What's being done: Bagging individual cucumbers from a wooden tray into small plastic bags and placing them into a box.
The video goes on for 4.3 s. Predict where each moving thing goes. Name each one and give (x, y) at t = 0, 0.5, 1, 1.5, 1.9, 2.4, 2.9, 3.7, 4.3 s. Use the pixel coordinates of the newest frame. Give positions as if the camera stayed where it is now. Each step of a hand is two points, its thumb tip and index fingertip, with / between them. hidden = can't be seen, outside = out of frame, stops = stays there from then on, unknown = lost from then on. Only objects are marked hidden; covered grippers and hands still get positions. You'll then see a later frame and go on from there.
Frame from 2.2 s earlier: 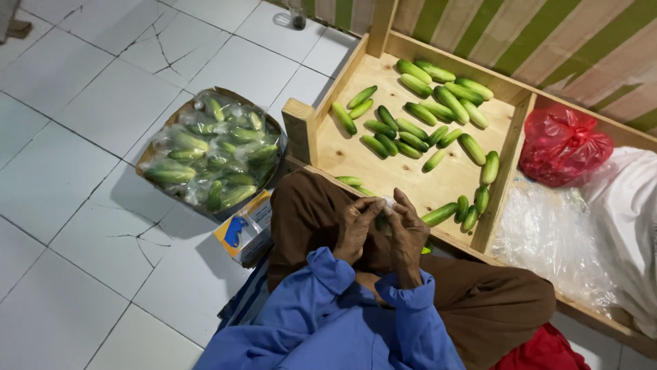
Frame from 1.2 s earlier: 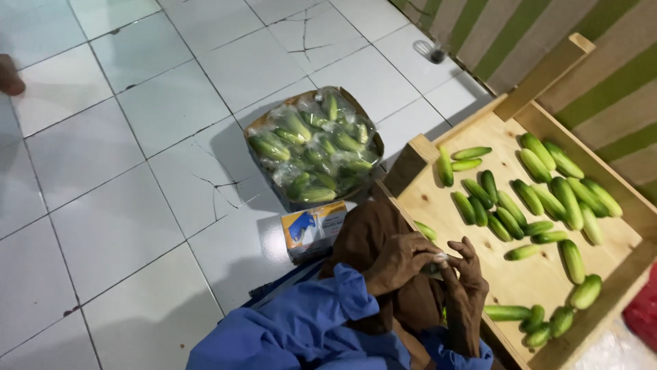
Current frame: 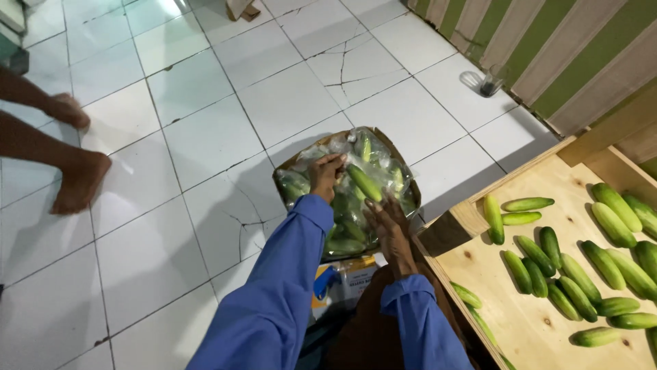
cucumber in clear plastic bag: (364, 183) (356, 161) stops
left hand: (345, 156)/(342, 156) (337, 140)/(333, 140) (342, 141)/(340, 140) (345, 147)/(350, 148) (363, 164)/(358, 158) (380, 218)/(379, 217) (492, 319)/(492, 321) (491, 255)/(506, 234) (483, 237)/(506, 227)
right hand: (373, 207)/(383, 188) (389, 193)/(375, 182) (399, 192)/(371, 185) (405, 200)/(372, 191) (408, 209)/(374, 200) (431, 242)/(395, 227) (516, 339)/(498, 321) (495, 280)/(498, 262) (493, 257)/(493, 252)

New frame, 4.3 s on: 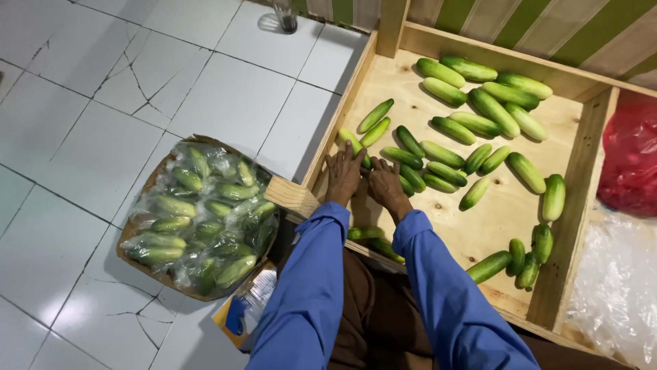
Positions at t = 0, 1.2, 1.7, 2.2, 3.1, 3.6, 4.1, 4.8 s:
plump cucumber with dark tip: (354, 147) (414, 236) (430, 244) (429, 236) (408, 232) (428, 273) (434, 287) (446, 315)
slender green cucumber: (400, 183) (421, 203) (426, 212) stops
neon green cloth: (444, 317) (444, 317) (444, 317) (444, 317) (437, 309) (429, 314) (429, 355) outside
left hand: (354, 171)/(365, 150) (408, 247)/(420, 229) (421, 254)/(428, 237) (435, 249)/(423, 231) (409, 231)/(406, 216) (417, 266)/(427, 267) (423, 281)/(433, 266) (457, 322)/(450, 288)
right hand: (370, 184)/(370, 178) (419, 247)/(420, 233) (447, 269)/(436, 255) (448, 277)/(466, 272) (442, 317)/(443, 303) (441, 346)/(449, 325) (433, 358)/(435, 325) (467, 354)/(475, 331)

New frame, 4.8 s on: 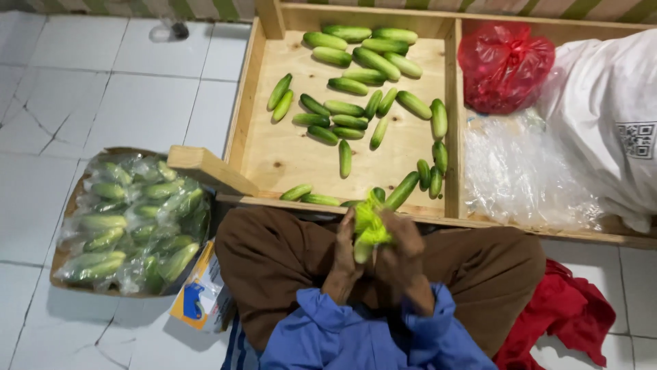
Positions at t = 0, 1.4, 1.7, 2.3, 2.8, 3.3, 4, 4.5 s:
plump cucumber with dark tip: (370, 224) (369, 206) (356, 196) (370, 184) (465, 188) (478, 197) (440, 173) (383, 181)
neon green cloth: (371, 222) (388, 209) (376, 213) (374, 228) stops
small clear plastic bag: hidden hidden hidden hidden hidden (537, 183) (467, 168) (387, 160)
left hand: (378, 225)/(368, 202) (376, 211)/(369, 203) (342, 185)/(369, 190) (373, 169)/(365, 175) (472, 168)/(468, 175) (488, 178)/(484, 186) (429, 151)/(452, 154) (370, 174)/(390, 166)
right hand: (379, 236)/(376, 213) (388, 213)/(378, 228) (378, 232)/(380, 226) (428, 220)/(431, 210) (513, 199)/(524, 197) (549, 186)/(548, 181) (487, 197)/(479, 186) (413, 276)/(413, 256)

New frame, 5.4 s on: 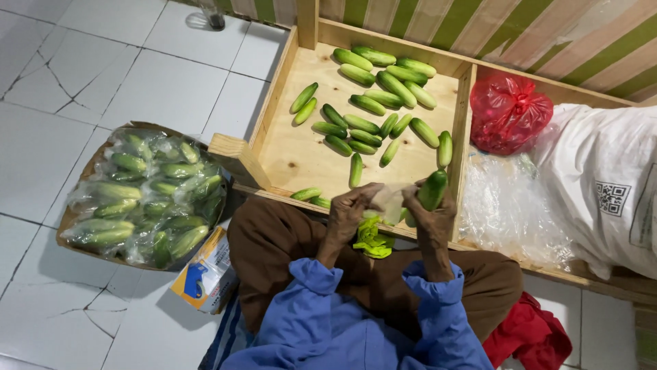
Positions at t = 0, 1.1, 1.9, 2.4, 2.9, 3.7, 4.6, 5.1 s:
plump cucumber with dark tip: (430, 192) (409, 202) (410, 208) (407, 208) (396, 213) (386, 219) (368, 207) (366, 202)
small clear plastic bag: (390, 200) (369, 191) (374, 202) (378, 200) (355, 197) (358, 200) (374, 205) (376, 195)
left hand: (375, 193)/(382, 187) (373, 206)/(371, 205) (361, 200)/(362, 203) (369, 200)/(370, 199) (381, 203)/(385, 198) (369, 228)/(381, 206) (364, 190)/(367, 192) (366, 177)/(372, 183)
right hand: (400, 194)/(416, 184) (381, 200)/(401, 197) (382, 235)/(397, 223) (404, 248)/(413, 227) (399, 263)/(404, 247) (381, 281)/(393, 263) (408, 249)/(411, 247) (400, 190)/(405, 185)

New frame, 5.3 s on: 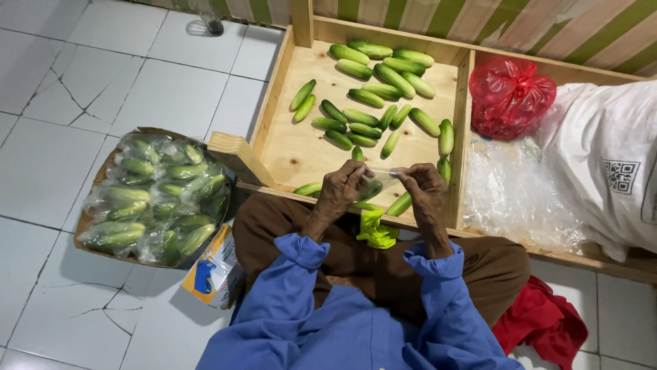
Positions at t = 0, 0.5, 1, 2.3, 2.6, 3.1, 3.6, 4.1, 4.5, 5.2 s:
plump cucumber with dark tip: (369, 190) (371, 190) (371, 189) (373, 201) (376, 207) (378, 205) (368, 217) (363, 222) (362, 219) (367, 207)
small clear plastic bag: (376, 182) (377, 182) (377, 183) (381, 195) (382, 199) (384, 199) (370, 213) (366, 218) (364, 214) (370, 203)
left hand: (365, 167)/(372, 172) (380, 174)/(374, 171) (378, 168)/(374, 169) (383, 188)/(387, 190) (386, 186)/(390, 187) (389, 189)/(386, 181) (392, 196)/(391, 187) (392, 202)/(394, 193) (382, 196)/(383, 191) (386, 183)/(386, 180)
right hand: (398, 175)/(406, 171) (392, 174)/(396, 167) (390, 177)/(395, 172) (390, 189)/(393, 185) (392, 193)/(394, 185) (394, 195)/(399, 188) (394, 205)/(394, 191) (399, 203)/(396, 196) (440, 179)/(440, 172) (387, 185)/(390, 174)

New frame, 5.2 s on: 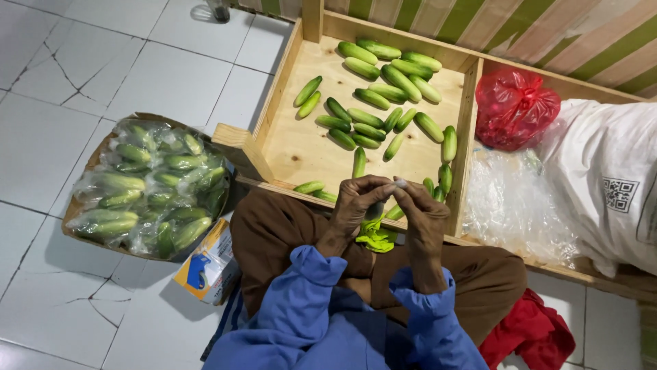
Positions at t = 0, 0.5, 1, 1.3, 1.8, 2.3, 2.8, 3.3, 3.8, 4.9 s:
plump cucumber with dark tip: (374, 210) (357, 197) (343, 175) (343, 193) (336, 196) (339, 198) (342, 200) (332, 195) stops
small clear plastic bag: (377, 206) (356, 196) (344, 172) (338, 187) (334, 192) (348, 199) (338, 197) (329, 192) stops
left hand: (394, 187)/(394, 183) (376, 179)/(380, 174) (349, 152)/(347, 151) (347, 192)/(360, 194) (347, 199)/(346, 198) (346, 185)/(351, 181) (334, 190)/(332, 185) (330, 186)/(328, 184) (338, 195)/(334, 184) (329, 187)/(328, 188)
right hand: (395, 189)/(399, 177) (377, 173)/(380, 169) (355, 153)/(360, 149) (355, 221)/(356, 211) (349, 217)/(349, 214) (352, 188)/(347, 184) (339, 187)/(344, 181) (331, 194)/(332, 189) (336, 187)/(337, 195) (335, 186)/(333, 188)

